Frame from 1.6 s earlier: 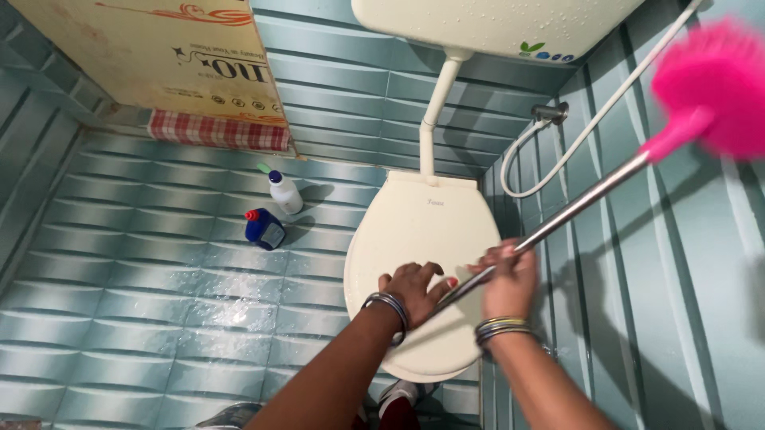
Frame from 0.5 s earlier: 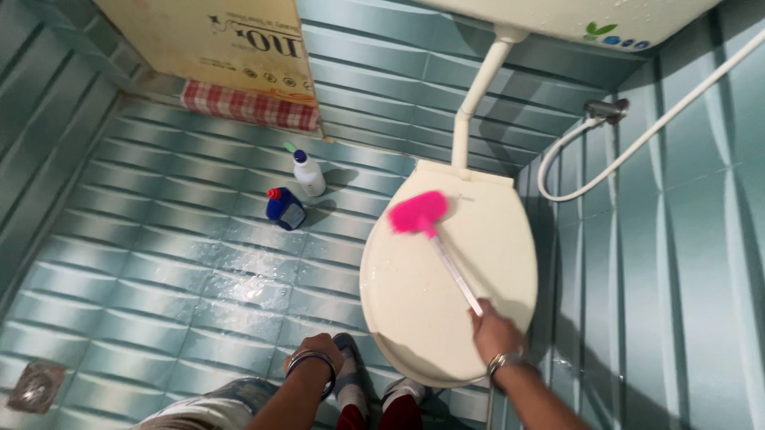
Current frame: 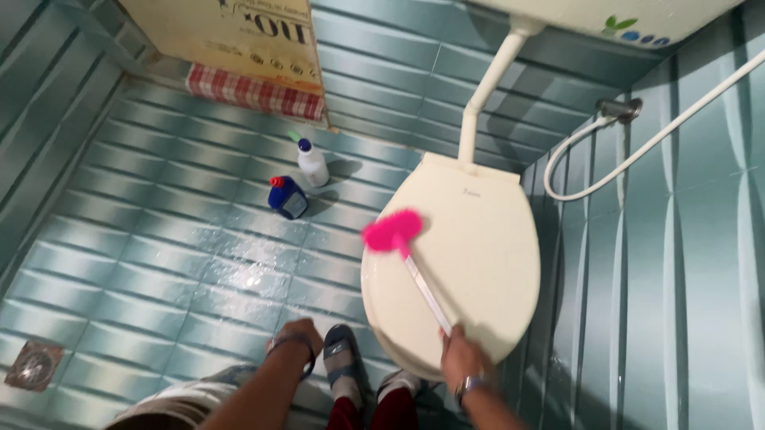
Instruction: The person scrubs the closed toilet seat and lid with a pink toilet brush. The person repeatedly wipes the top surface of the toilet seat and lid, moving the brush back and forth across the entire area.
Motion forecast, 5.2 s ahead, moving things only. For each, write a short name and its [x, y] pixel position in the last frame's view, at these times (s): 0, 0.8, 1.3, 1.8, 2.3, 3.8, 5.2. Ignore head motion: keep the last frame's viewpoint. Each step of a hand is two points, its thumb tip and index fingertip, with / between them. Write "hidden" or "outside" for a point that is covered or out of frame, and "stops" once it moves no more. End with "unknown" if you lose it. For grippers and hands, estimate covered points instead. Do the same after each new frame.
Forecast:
pink toilet brush with long metal handle: [406, 256] [477, 201] [434, 263] [445, 283] [490, 278] [514, 322] [526, 309]
left hand: [315, 339]/[308, 333] [318, 322]/[318, 317] [335, 322]/[336, 305] [346, 320]/[346, 265] [358, 340]/[363, 288] [350, 351]/[339, 302] [438, 269]/[454, 221]
right hand: [444, 330]/[454, 334] [486, 269]/[494, 283] [461, 340]/[470, 352] [464, 358]/[474, 359] [497, 348]/[503, 363] [504, 381]/[505, 401] [521, 380]/[512, 401]

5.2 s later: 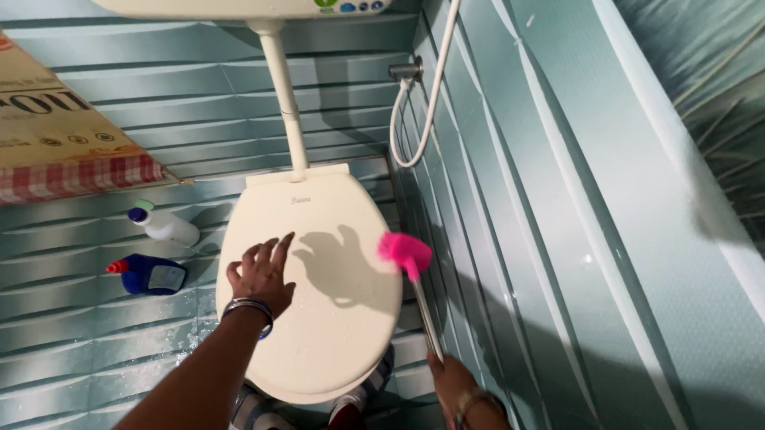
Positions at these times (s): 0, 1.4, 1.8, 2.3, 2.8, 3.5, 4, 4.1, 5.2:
pink toilet brush with long metal handle: [415, 279] [370, 192] [397, 191] [363, 179] [341, 175] [339, 187] [258, 201] [261, 200] [351, 186]
left hand: [293, 286]/[288, 233] [306, 282]/[287, 233] [287, 286]/[267, 233] [254, 296]/[224, 247] [230, 339]/[192, 293] [217, 360]/[181, 317] [224, 357]/[190, 311] [222, 356]/[189, 311] [245, 343]/[227, 300]
right hand: [430, 349]/[432, 372] [385, 260]/[390, 264] [409, 242]/[411, 246] [390, 228]/[393, 228] [366, 236]/[365, 242] [363, 231]/[370, 233] [299, 243]/[305, 243] [302, 241]/[309, 241] [367, 237]/[370, 233]

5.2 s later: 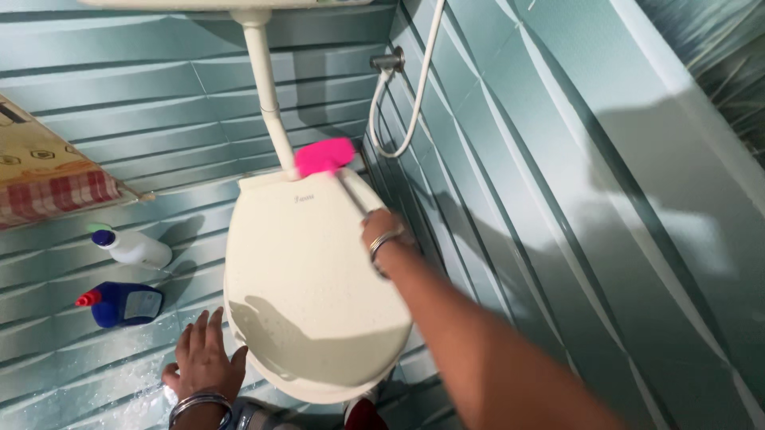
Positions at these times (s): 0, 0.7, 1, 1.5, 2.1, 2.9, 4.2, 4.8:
pink toilet brush with long metal handle: [336, 173] [343, 157] [340, 216] [279, 233] [279, 248] [305, 311] [287, 201] [354, 246]
left hand: [243, 350]/[218, 308] [252, 365]/[248, 317] [252, 362]/[244, 315] [253, 363]/[220, 316] [243, 360]/[213, 316] [201, 373]/[168, 328] [233, 363]/[209, 311] [248, 343]/[242, 290]
right hand: [358, 223]/[360, 220] [388, 216]/[394, 217] [392, 286]/[403, 292] [348, 288]/[361, 293] [341, 306]/[357, 310] [366, 370]/[380, 364] [336, 266]/[353, 275] [394, 319]/[407, 327]

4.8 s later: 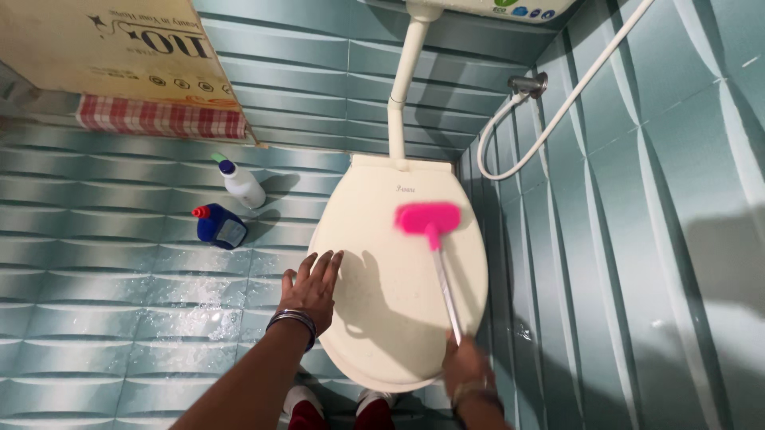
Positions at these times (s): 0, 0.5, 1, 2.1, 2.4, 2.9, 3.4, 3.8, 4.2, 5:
pink toilet brush with long metal handle: [435, 248] [446, 277] [446, 187] [491, 283] [465, 280] [408, 315] [386, 251] [364, 229] [367, 267] [400, 274]
left hand: [326, 299]/[336, 252] [333, 302]/[341, 259] [335, 306]/[342, 262] [342, 306]/[337, 257] [337, 308]/[325, 257] [332, 302]/[324, 255] [318, 307]/[309, 258] [313, 312]/[289, 258] [311, 305]/[290, 256] [315, 295]/[311, 252]
right hand: [451, 331]/[459, 344] [455, 359]/[462, 376] [463, 262]/[471, 279] [499, 359]/[505, 393] [473, 356]/[478, 377] [452, 358]/[461, 373] [418, 337]/[433, 341] [405, 303]/[419, 314] [406, 350]/[422, 356] [423, 361]/[433, 376]

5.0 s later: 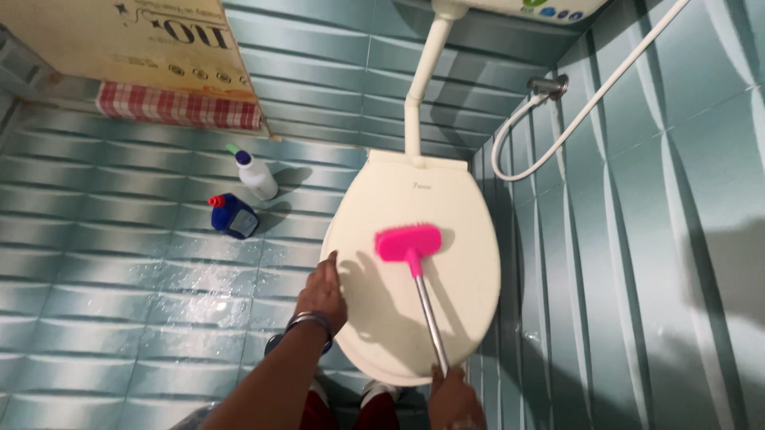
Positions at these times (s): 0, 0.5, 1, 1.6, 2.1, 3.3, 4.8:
pink toilet brush with long metal handle: [417, 275] [456, 207] [450, 278] [478, 257] [453, 191] [455, 200] [373, 317]
left hand: [335, 294]/[331, 251] [344, 311]/[354, 267] [358, 307]/[368, 265] [340, 295]/[348, 253] [347, 316]/[345, 269] [285, 311]/[279, 272] [280, 323]/[283, 288]
right hand: [439, 364]/[449, 379] [465, 293]/[475, 306] [465, 372]/[475, 388] [493, 342]/[497, 357] [468, 273]/[477, 286] [468, 283]/[481, 294] [408, 377]/[422, 387]

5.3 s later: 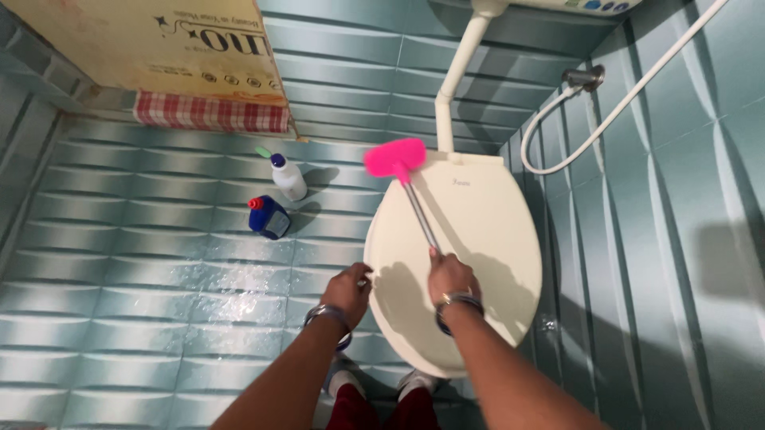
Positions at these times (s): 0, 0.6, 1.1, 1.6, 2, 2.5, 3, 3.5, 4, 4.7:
pink toilet brush with long metal handle: [405, 183] [446, 120] [425, 281] [427, 286] [451, 264] [463, 332] [495, 328] [484, 239] [493, 217] [474, 270]
left hand: [367, 280]/[368, 268] [404, 176]/[399, 173] [387, 283]/[376, 280] [378, 285]/[378, 280] [409, 275]/[407, 275] [423, 312]/[409, 310] [461, 316]/[445, 310] [458, 260]/[438, 265] [474, 235]/[453, 239] [440, 274]/[423, 270]
right hand: [436, 252]/[443, 270] [383, 225]/[384, 232] [514, 284]/[500, 291] [556, 297]/[540, 312] [558, 302]/[545, 316] [575, 300]/[563, 314] [578, 299]/[566, 314] [598, 306]/[585, 323] [603, 310]/[588, 328] [600, 297]/[585, 312]

